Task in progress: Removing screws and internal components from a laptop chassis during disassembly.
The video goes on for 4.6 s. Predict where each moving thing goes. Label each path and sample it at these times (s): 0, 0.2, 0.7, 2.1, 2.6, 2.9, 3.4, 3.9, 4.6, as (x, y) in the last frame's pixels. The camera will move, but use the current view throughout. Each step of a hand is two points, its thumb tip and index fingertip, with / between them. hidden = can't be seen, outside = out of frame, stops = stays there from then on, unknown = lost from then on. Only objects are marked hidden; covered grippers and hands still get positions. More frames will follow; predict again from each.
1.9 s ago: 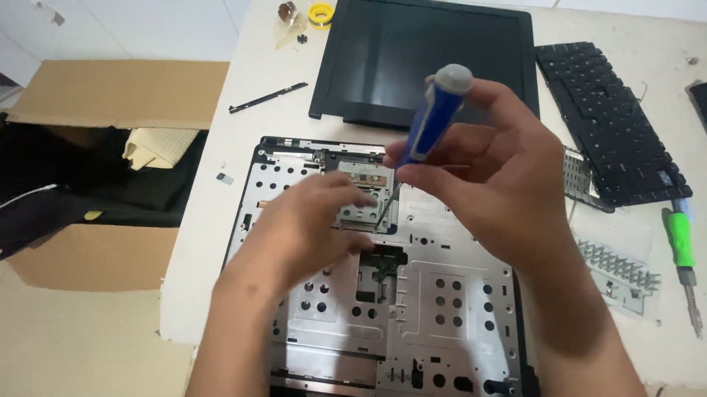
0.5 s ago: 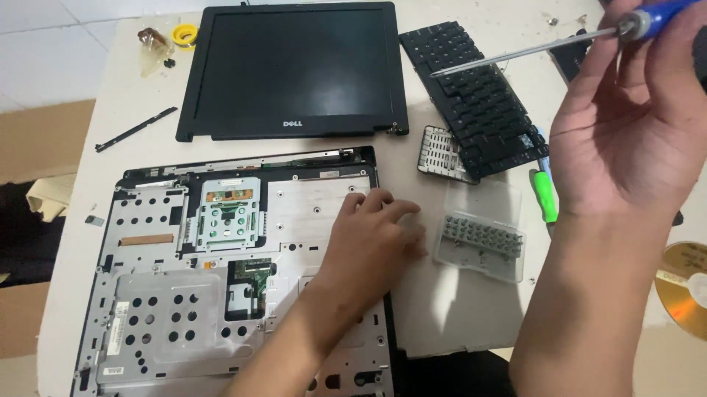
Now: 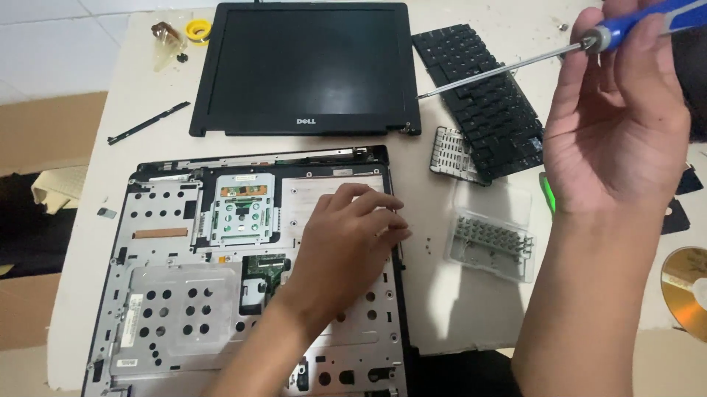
blue-handled screwdriver: (591, 42) (526, 51) (251, 135) (200, 175) (176, 191) (162, 197) (125, 200) (129, 218) (146, 208)
left hand: (404, 233)/(404, 227) (347, 226)/(348, 212) (225, 275)/(205, 212) (229, 273)/(215, 214) (231, 273)/(215, 210) (206, 269)/(205, 188) (52, 201)/(79, 149) (146, 223)/(99, 161) (145, 223)/(114, 182)
right hand: (642, 30)/outside (571, 25)/outside (230, 148)/(253, 104) (188, 202)/(189, 160) (153, 222)/(163, 191) (133, 231)/(151, 206) (140, 227)/(153, 210) (137, 239)/(130, 207) (146, 249)/(134, 194)

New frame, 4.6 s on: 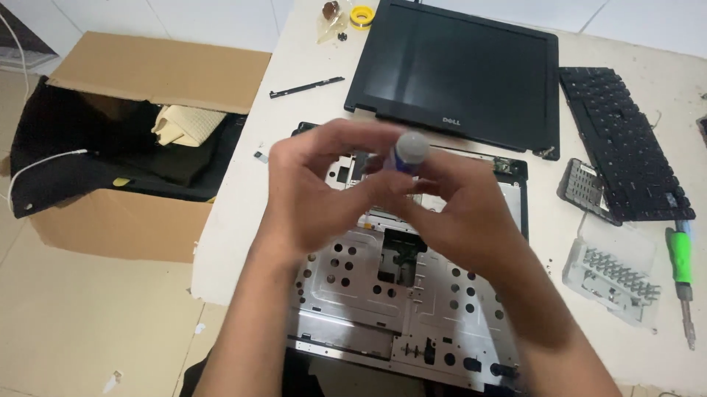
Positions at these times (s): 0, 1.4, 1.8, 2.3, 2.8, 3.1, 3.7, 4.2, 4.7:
blue-handled screwdriver: (402, 165) (396, 166) (395, 153) (398, 153) (403, 153) (404, 160) (404, 162) (419, 152) (492, 131)
left hand: (408, 179)/(404, 137) (416, 185)/(396, 134) (404, 175)/(390, 126) (409, 174)/(390, 125) (398, 161)/(409, 124) (404, 173)/(402, 130) (415, 184)/(405, 139) (351, 127)/(371, 121) (390, 215)/(396, 197)
right hand: (377, 200)/(376, 151) (378, 197)/(414, 102) (377, 196)/(413, 106) (379, 183)/(414, 108) (386, 193)/(405, 112) (383, 191)/(403, 109) (377, 189)/(411, 110) (388, 179)/(435, 100) (460, 145)/(523, 72)

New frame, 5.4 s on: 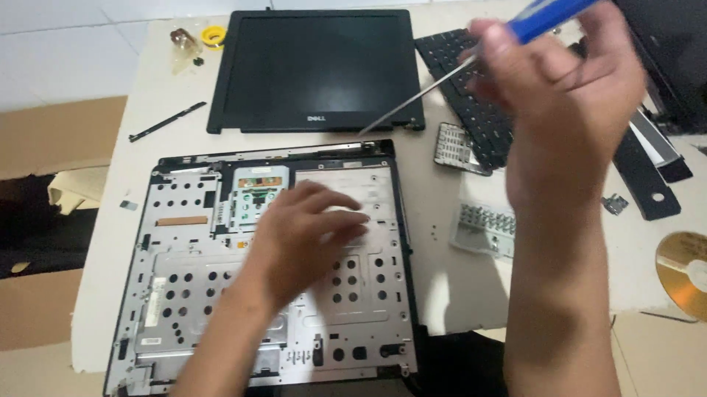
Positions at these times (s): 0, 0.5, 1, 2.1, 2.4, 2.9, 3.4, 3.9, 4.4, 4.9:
blue-handled screwdriver: (497, 44) (589, 56) (574, 66) (323, 153) (335, 133) (407, 121) (395, 132) (414, 109) (389, 123) (371, 125)
metal touchpad bracket: (257, 198) (257, 198) (257, 198) (259, 197) (262, 178) (354, 183) (346, 184) (296, 183) stops
left hand: (365, 229)/(369, 223) (436, 234)/(439, 240) (372, 206)/(374, 191) (233, 188)/(226, 167) (224, 168)/(214, 144) (243, 219)/(249, 209) (248, 220)/(252, 209) (259, 222)/(244, 179) (285, 231)/(253, 170) (286, 231)/(260, 182)
right hand: (489, 36)/outside (608, 34)/(637, 23) (577, 44)/(594, 26) (280, 163)/(302, 165) (292, 160)/(317, 147) (380, 157)/(391, 140) (372, 153)/(390, 156) (396, 67)/(382, 111) (408, 58)/(377, 114) (370, 76)/(365, 119)

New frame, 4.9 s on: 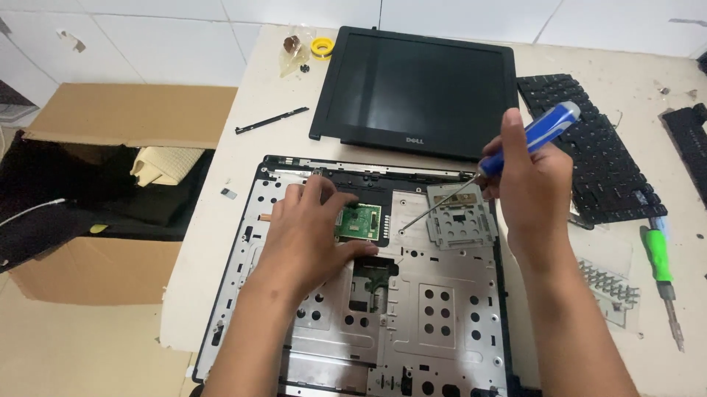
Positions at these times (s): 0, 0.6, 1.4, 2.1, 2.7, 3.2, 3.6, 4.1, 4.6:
blue-handled screwdriver: (495, 163) (493, 164) (494, 161) (494, 161) (465, 178) (442, 197) (423, 208) (421, 211) (416, 214)
left hand: (379, 250)/(355, 196) (398, 240)/(353, 201) (392, 238)/(353, 199) (402, 237)/(350, 208) (355, 223)/(353, 206) (347, 228)/(354, 215) (347, 224)/(354, 216) (352, 224)/(348, 211) (349, 221)/(345, 212)
right hand: (510, 116)/(487, 156) (510, 115)/(484, 156) (511, 114)/(485, 155) (510, 113)/(484, 155) (439, 161)/(441, 196) (409, 183)/(422, 206) (388, 206)/(403, 209) (388, 212)/(401, 211) (382, 224)/(395, 217)

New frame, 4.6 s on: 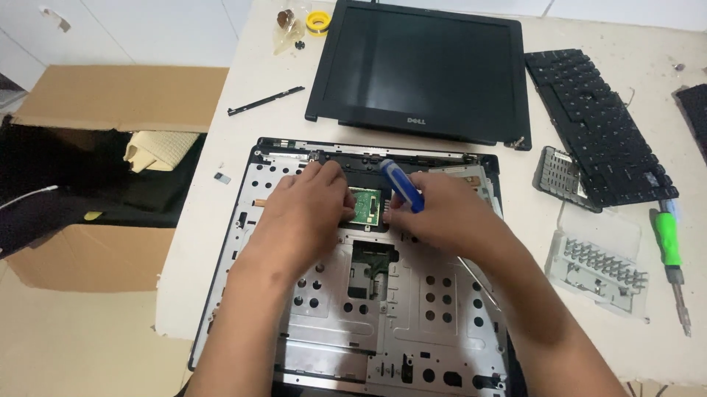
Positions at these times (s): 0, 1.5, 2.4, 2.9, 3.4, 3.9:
blue-handled screwdriver: (415, 204) (407, 199) (382, 207) (452, 171) (398, 194) (382, 210)
touchpad with green circuit board: (362, 206) (362, 206) (363, 203) (364, 203) (353, 202) (346, 203)
left hand: (346, 212)/(342, 202) (342, 215)/(341, 205) (353, 228)/(356, 185) (352, 219)/(359, 184) (324, 215)/(325, 141) (303, 224)/(312, 171)
right hand: (380, 215)/(394, 207) (371, 230)/(389, 207) (380, 220)/(386, 203) (414, 183)/(423, 182) (372, 227)/(385, 204) (376, 226)/(382, 203)

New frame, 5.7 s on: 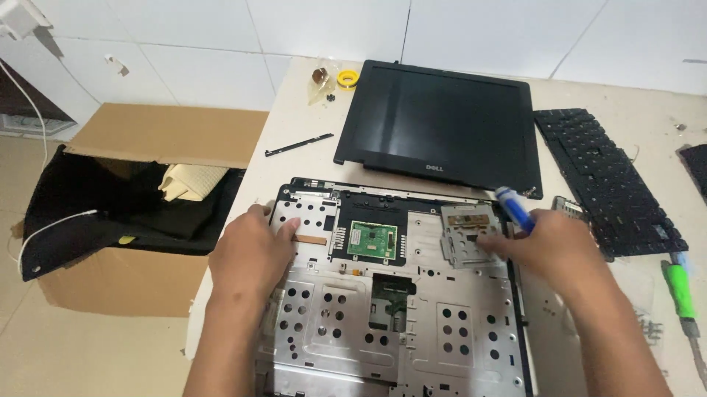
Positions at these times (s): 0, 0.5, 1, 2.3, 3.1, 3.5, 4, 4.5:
blue-handled screwdriver: (521, 217) (521, 215) outside outside outside outside outside hidden
metal touchpad bracket: (472, 234) (484, 230) (645, 277) hidden hidden hidden hidden hidden
laptop palmrest cover with metal plate: (387, 303) (396, 301) (431, 361) outside outside outside outside hidden
touchpad with green circuit board: (372, 240) (383, 233) (447, 277) outside outside outside outside hidden
left hand: (294, 221)/(268, 213) (286, 198)/(277, 202) (215, 236)/(216, 211) outside outside outside outside unknown
right hand: (480, 240)/(519, 249) (483, 225)/(521, 251) (646, 276)/(660, 278) outside outside outside outside unknown

